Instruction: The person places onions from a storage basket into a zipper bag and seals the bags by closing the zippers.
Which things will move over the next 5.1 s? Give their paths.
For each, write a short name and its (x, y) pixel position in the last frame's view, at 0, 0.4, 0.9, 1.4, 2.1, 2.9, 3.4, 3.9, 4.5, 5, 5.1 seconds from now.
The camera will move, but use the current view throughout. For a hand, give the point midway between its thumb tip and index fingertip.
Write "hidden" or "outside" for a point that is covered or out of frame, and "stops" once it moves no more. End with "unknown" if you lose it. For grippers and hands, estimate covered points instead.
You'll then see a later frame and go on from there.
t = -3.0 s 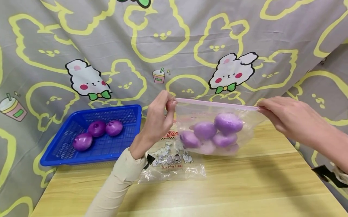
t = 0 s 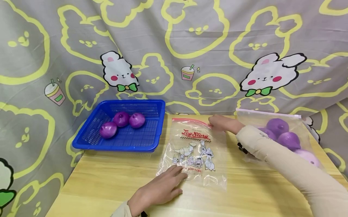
Toy Story red-zipper bag: (192, 151) (198, 150) (205, 151) (193, 160) (197, 141) (205, 145) (205, 142) (198, 137) (202, 135) (197, 135) (197, 134)
left hand: (185, 184) (186, 175) (199, 145) (201, 140) (176, 134) (186, 146) (187, 139) (180, 146) (190, 153) (172, 141) (174, 140)
right hand: (214, 127) (222, 125) (232, 124) (208, 161) (231, 140) (228, 137) (226, 130) (221, 135) (219, 126) (204, 135) (205, 136)

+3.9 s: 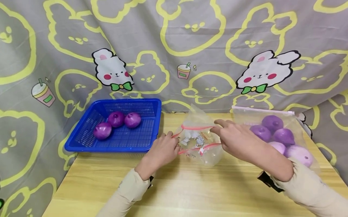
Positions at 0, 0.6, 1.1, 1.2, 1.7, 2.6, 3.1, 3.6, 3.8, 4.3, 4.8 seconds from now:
left hand: (177, 146) (188, 153) (169, 141) (171, 140) (164, 140) (126, 131) (117, 129) (113, 125) (109, 124) (106, 130) (106, 131)
right hand: (220, 133) (217, 125) (203, 134) (203, 135) (206, 133) (203, 131) (203, 131) (205, 131) (205, 132) stops

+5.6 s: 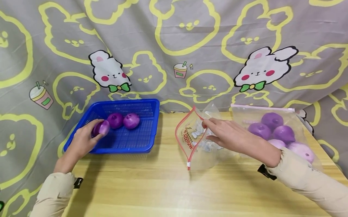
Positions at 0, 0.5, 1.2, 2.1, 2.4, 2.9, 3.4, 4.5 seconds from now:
purple onion: (101, 128) (106, 126) (116, 126) (141, 131) (152, 134) (168, 140) (183, 140) (210, 144)
left hand: (102, 128) (107, 127) (116, 128) (141, 135) (153, 139) (170, 144) (185, 144) (183, 145)

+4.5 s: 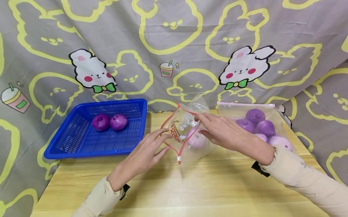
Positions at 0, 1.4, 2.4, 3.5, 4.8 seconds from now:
purple onion: (119, 122) (119, 122) (118, 131) (117, 129) (115, 125)
left hand: (171, 143) (123, 122) (119, 130) (118, 130) (114, 126)

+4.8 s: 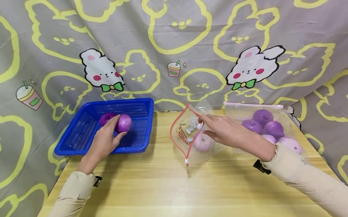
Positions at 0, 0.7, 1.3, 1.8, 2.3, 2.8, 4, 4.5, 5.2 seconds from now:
purple onion: (123, 123) (135, 123) (149, 126) (168, 131) (182, 136) (183, 140) (190, 132) stops
left hand: (122, 125) (134, 124) (149, 129) (167, 135) (181, 139) (182, 141) (150, 133) (127, 125) (110, 122)

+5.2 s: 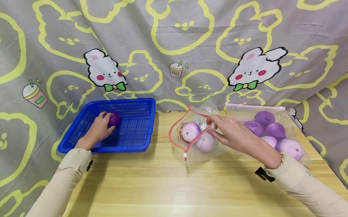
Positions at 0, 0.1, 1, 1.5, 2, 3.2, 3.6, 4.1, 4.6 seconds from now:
Toy Story red-zipper bag: (196, 133) (196, 133) (198, 132) (199, 127) (197, 123) (193, 126) (192, 126) (190, 133) (189, 137)
purple onion: (206, 142) (206, 142) (205, 142) (205, 138) (200, 136) (202, 143) (207, 143) (210, 147) (212, 148)
purple onion: (191, 132) (191, 132) (191, 130) (193, 123) (189, 119) (207, 127) (209, 126) (206, 131) hidden
dark purple onion: (113, 120) (113, 120) (113, 124) (113, 127) (113, 125) (126, 117) (132, 117) (138, 121) (153, 129)
left hand: (112, 121) (111, 121) (112, 125) (112, 128) (112, 126) (126, 117) (133, 118) (138, 121) (152, 130)
right hand: (208, 128) (208, 128) (210, 127) (216, 120) (218, 112) (215, 115) (210, 116) (200, 125) (194, 129)

